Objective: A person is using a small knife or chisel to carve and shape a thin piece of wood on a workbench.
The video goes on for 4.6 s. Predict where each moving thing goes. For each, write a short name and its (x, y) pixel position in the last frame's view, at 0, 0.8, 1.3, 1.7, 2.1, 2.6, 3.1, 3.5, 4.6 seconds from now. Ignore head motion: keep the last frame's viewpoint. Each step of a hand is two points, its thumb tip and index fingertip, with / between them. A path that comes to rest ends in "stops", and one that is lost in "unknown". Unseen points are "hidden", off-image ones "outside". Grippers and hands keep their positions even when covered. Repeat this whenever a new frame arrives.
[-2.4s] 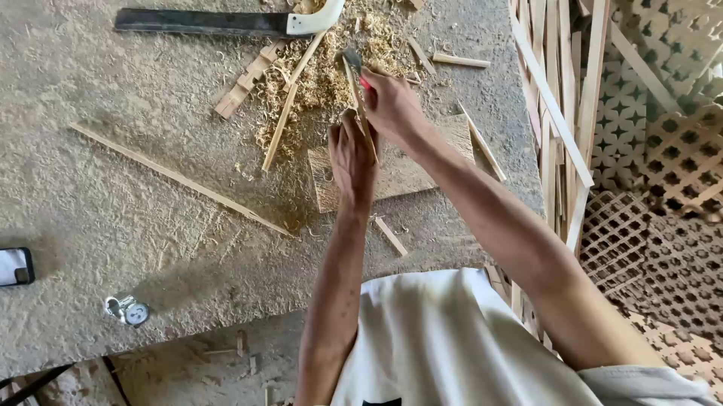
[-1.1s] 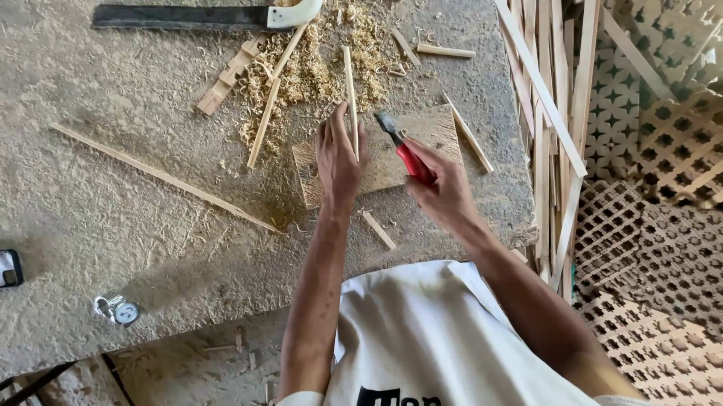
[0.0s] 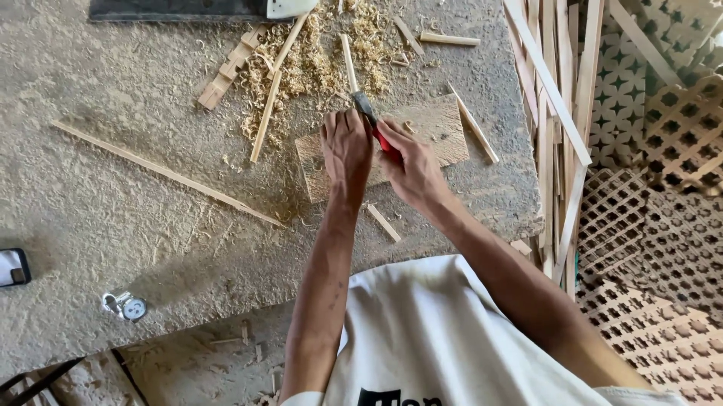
red-handled chisel: (376, 129) (377, 124) (381, 123) (385, 121) (379, 120) (371, 97) (374, 115) (373, 111) (382, 116)
right hand: (385, 154)/(380, 124) (382, 150)/(376, 119) (387, 147)/(380, 116) (392, 146)/(384, 114) (383, 143)/(378, 112) (373, 121)/(367, 91) (380, 142)/(370, 110) (382, 137)/(373, 104) (389, 134)/(379, 107)

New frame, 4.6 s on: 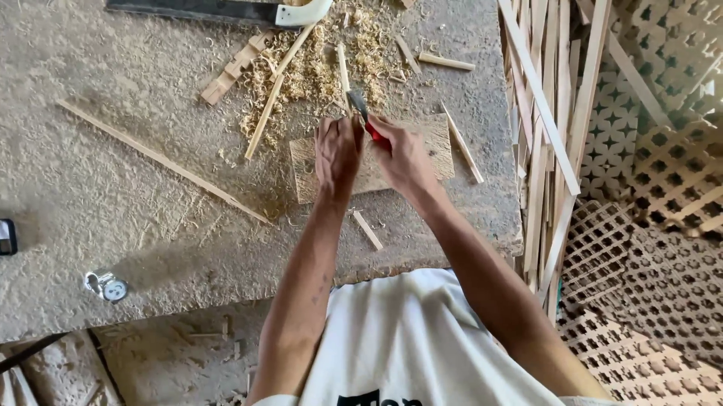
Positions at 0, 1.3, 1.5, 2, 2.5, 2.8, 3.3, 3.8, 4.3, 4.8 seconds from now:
red-handled chisel: (369, 125) (366, 120) (364, 117) (357, 106) (363, 122) (361, 107) (355, 74) (363, 121) (357, 114) (352, 90)
right hand: (374, 143)/(368, 117) (372, 143)/(366, 115) (371, 139)/(364, 112) (365, 133)/(358, 103) (368, 146)/(362, 117) (364, 128)/(359, 98) (358, 94)/(350, 70) (367, 143)/(361, 116) (364, 136)/(355, 111) (354, 105)/(347, 83)

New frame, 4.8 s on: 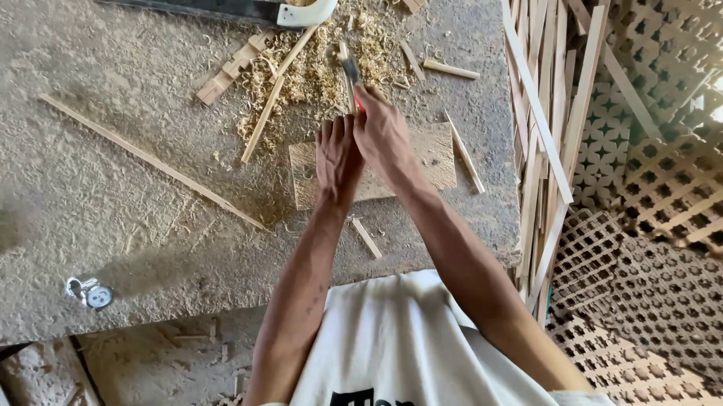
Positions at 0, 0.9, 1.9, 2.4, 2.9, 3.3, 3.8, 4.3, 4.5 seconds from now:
red-handled chisel: (358, 96) (373, 129) (366, 132) (363, 126) (365, 115) (369, 127) (364, 121) (358, 112) (358, 98)
left hand: (365, 133)/(358, 132) (359, 131)/(352, 135) (359, 134)/(345, 115) stops
right hand: (360, 111)/(353, 89) (381, 150)/(373, 124) (370, 158)/(368, 126) (368, 150)/(363, 119) (372, 139)/(364, 108) (375, 149)/(369, 121) (371, 148)/(364, 113) (365, 142)/(358, 107) (361, 122)/(355, 92)

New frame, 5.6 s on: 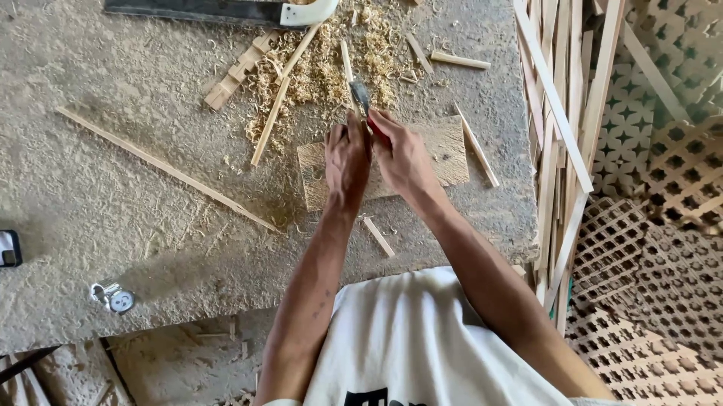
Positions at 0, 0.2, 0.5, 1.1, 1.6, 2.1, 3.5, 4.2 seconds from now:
red-handled chisel: (371, 117) (367, 117) (365, 110) (364, 103) (369, 122) (374, 117) (364, 109) (363, 115)
left hand: (370, 130)/(352, 114) (368, 127)/(354, 113) (368, 127)/(353, 113) (368, 132)/(353, 112) (359, 127)/(347, 111) (360, 123)/(341, 103) (352, 123)/(343, 103) (357, 121)/(350, 102)
right hand: (376, 144)/(370, 112) (374, 143)/(365, 109) (371, 133)/(361, 104) (369, 128)/(359, 100) (375, 143)/(365, 112) (377, 136)/(372, 106) (369, 135)/(359, 102) (373, 144)/(362, 110)

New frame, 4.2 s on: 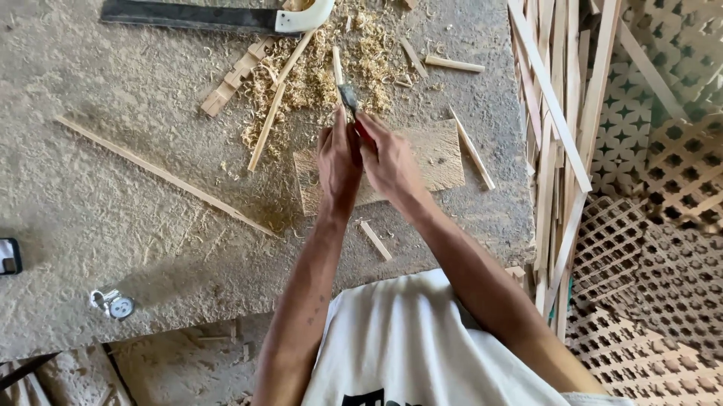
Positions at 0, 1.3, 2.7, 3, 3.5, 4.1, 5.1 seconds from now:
left hand: (352, 126)/(345, 107) (352, 127)/(350, 126) (353, 126)/(349, 128) (353, 124)/(350, 128) (350, 124)/(347, 127) (350, 123)/(347, 123) (352, 126)/(346, 131)
right hand: (368, 149)/(356, 115) (371, 138)/(363, 111) (369, 134)/(362, 110) (370, 142)/(360, 117) (371, 142)/(362, 120) (367, 126)/(357, 104) (370, 139)/(369, 117)

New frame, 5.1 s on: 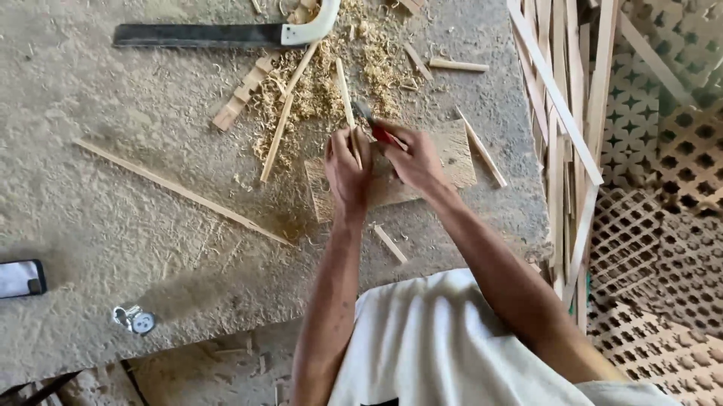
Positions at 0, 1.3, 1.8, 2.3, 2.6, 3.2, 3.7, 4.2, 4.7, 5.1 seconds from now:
red-handled chisel: (376, 130) (381, 143) (408, 151) (430, 165) (430, 163) (438, 154) (389, 140) (391, 141) (395, 149) (385, 142)
thin carved wooden stick: (349, 113) (352, 109) (357, 112) (367, 109) (367, 109) (357, 108) (356, 113) (356, 122) (357, 108) (356, 106)
left hand: (360, 134)/(354, 139) (362, 136)/(361, 138) (370, 143)/(357, 124) (349, 129)/(353, 116) (361, 99)/(369, 81) (360, 130)/(345, 114) (362, 136)/(351, 119) (380, 162)/(359, 134) (365, 146)/(364, 135) (368, 149)/(362, 143)
right hand: (379, 146)/(376, 125) (385, 168)/(382, 138) (416, 174)/(416, 145) (437, 198)/(444, 161) (443, 194)/(449, 156) (447, 183)/(449, 157) (402, 160)/(396, 139) (404, 157)/(398, 134) (404, 171)/(398, 145) (397, 167)/(389, 138)

